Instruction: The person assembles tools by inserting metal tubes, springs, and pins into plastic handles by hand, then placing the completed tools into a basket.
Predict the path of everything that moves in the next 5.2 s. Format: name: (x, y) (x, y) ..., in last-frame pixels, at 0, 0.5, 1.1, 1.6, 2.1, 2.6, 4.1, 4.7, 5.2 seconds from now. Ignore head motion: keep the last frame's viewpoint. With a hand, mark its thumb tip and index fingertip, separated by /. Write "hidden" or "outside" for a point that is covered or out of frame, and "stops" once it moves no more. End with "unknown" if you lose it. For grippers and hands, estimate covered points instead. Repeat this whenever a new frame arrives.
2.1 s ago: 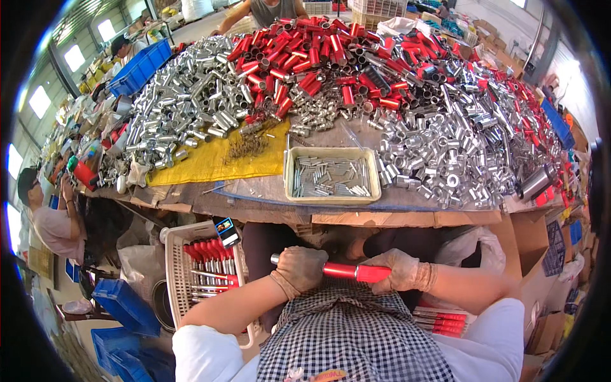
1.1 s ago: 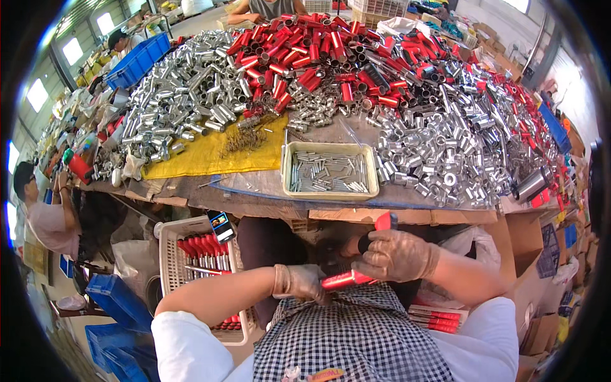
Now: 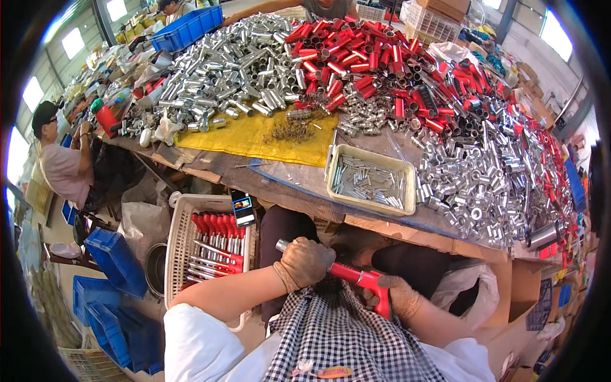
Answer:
red-handled tool with steel barrel: (344, 272) (340, 273) (330, 270) (328, 273) (325, 273) (327, 272) (290, 267) (333, 263) (331, 270)
left hand: (321, 265)/(318, 261) (324, 279)/(320, 273) (259, 217)/(246, 207) (259, 215)/(243, 204) (257, 218)/(244, 211) (244, 216)/(242, 212) (274, 218)/(294, 214) (354, 272)/(354, 260) (348, 277)/(348, 264)
right hand: (381, 278)/(363, 279) (370, 291)/(360, 259) (357, 292)/(347, 275) (354, 294)/(352, 279) (356, 290)/(350, 272) (355, 289)/(349, 271) (331, 284)/(318, 261) (406, 192)/(402, 173) (402, 188)/(401, 169)

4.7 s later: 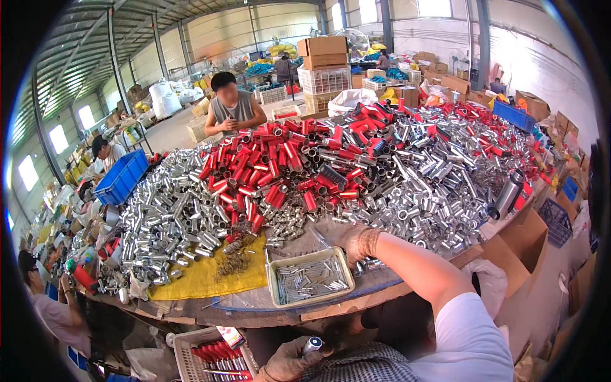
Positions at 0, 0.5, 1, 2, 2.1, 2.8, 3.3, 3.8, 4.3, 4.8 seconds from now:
red-handled tool with steel barrel: (305, 353) (307, 359) (308, 357) (318, 361) (315, 361) (294, 357) (290, 362) (293, 359) (300, 358) (303, 358)
narrow steel nozzle insert: hidden hidden (361, 227) (326, 354) (325, 353) (320, 345) (316, 336) (317, 340) (325, 341) (329, 338)
short silver threaded collar: hidden hidden hidden hidden hidden (366, 261) (344, 300) (332, 330) (320, 341) (334, 338)
left hand: (324, 354)/(324, 344) (323, 359)/(321, 348) (323, 355)/(320, 343) (329, 362)/(329, 352) (330, 365)/(329, 352) (323, 354)/(311, 337) (318, 345)/(301, 335) (318, 352)/(317, 339) (334, 350)/(328, 336) (335, 351)/(329, 339)
right hand: (353, 263)/(343, 248) (347, 262)/(340, 246) (354, 232)/(350, 223) (355, 342)/(336, 319) (357, 319)/(345, 299) (370, 268)/(372, 260) (341, 303)/(351, 294) (334, 338)/(322, 323) (336, 343)/(314, 346) (332, 351)/(324, 320)

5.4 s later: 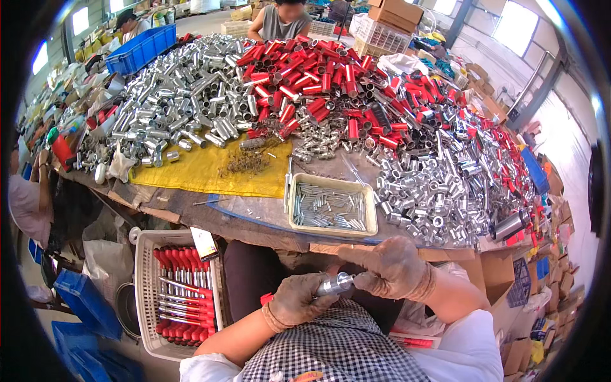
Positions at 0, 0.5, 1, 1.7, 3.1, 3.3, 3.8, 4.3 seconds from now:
red-handled tool with steel barrel: (304, 293) (306, 298) (313, 298) (335, 281) hidden hidden hidden hidden
narrow steel nozzle insert: (350, 279) hidden hidden (270, 263) hidden hidden hidden hidden
short silver threaded collar: (343, 282) (355, 287) (365, 291) (282, 267) hidden hidden hidden hidden
left hand: (339, 299)/(333, 284) (339, 303)/(343, 291) (348, 304)/(348, 283) (307, 269)/(320, 269) (331, 282)/(333, 280) (314, 283)/(318, 287) (316, 270)/(322, 275) (325, 247)/(334, 252)
right hand: (350, 287)/(341, 248) (334, 298)/(333, 284) (350, 307)/(346, 283) (381, 293)/(371, 299) (336, 250)/(335, 245) (313, 248)/(315, 242) (295, 242)/(297, 234) (323, 262)/(326, 252)

